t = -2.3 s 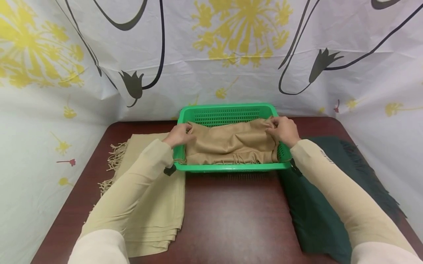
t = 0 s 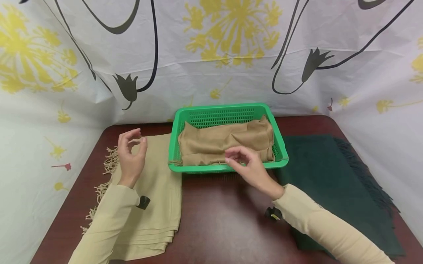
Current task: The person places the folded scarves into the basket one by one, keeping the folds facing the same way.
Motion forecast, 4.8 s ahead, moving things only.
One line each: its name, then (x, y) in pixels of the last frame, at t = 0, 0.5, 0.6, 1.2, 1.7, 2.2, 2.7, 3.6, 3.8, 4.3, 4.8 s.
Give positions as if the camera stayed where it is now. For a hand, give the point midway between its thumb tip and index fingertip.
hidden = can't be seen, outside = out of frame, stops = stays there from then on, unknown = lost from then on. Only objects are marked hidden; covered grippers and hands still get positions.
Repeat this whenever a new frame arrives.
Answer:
left hand: (146, 134) (137, 145) (136, 147) (125, 148) (125, 153) (126, 163) (124, 170) (122, 174) stops
right hand: (230, 157) (206, 183) (202, 188) (186, 214) (185, 219) (183, 215) (182, 210) (180, 214) (180, 215) stops

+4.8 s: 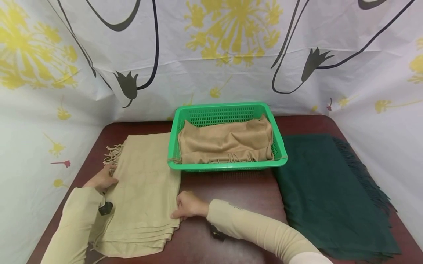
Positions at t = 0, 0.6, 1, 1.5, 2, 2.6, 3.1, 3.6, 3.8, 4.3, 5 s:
light beige fringed scarf: (142, 191) (146, 195) (151, 200) (160, 203) (171, 207) (180, 211) (183, 212) stops
left hand: (120, 175) (121, 182) (121, 192) (128, 206) (140, 219) (152, 231) (158, 235) (161, 236) (156, 231) (144, 184) (147, 165)
right hand: (179, 216) (186, 218) (196, 217) (213, 215) (228, 207) (237, 198) (241, 193) (242, 191) (243, 193) (247, 197) (251, 203)

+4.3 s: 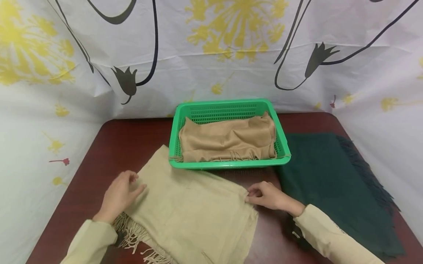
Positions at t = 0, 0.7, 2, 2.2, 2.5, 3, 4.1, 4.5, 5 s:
light beige fringed scarf: (186, 210) (185, 210) (184, 210) (184, 210) (183, 211) (183, 211) (198, 214) (203, 215) (203, 214)
left hand: (145, 183) (147, 163) (147, 175) (148, 178) (148, 181) (149, 180) (151, 195) (153, 200) (156, 199)
right hand: (250, 196) (253, 202) (244, 231) (247, 233) (242, 235) (238, 234) (265, 219) (270, 214) (270, 214)

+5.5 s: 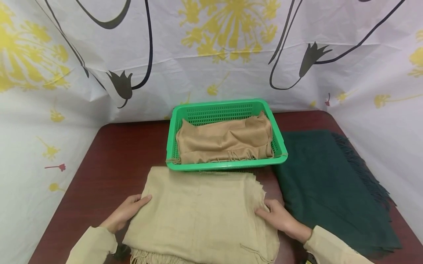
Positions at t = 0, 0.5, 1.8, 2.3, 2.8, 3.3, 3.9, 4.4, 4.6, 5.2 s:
light beige fringed scarf: (202, 215) (201, 215) (200, 216) (201, 219) (203, 221) (205, 220) (210, 202) (215, 178) (216, 172) (220, 155)
left hand: (156, 198) (154, 196) (151, 202) (148, 207) (142, 215) (139, 217) (139, 197) (147, 172) (149, 166) (154, 148)
right hand: (257, 210) (257, 204) (257, 201) (258, 200) (263, 202) (272, 203) (281, 183) (286, 161) (287, 153) (289, 136)

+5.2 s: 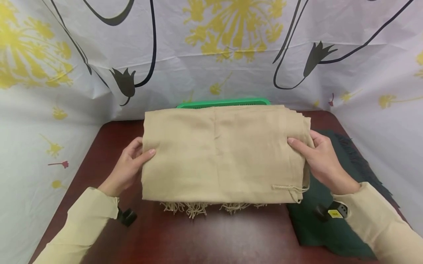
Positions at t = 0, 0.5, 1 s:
light beige fringed scarf: (223, 155) (225, 141) (225, 133)
left hand: (157, 148) (162, 134) (165, 125)
right hand: (293, 136) (291, 120) (286, 112)

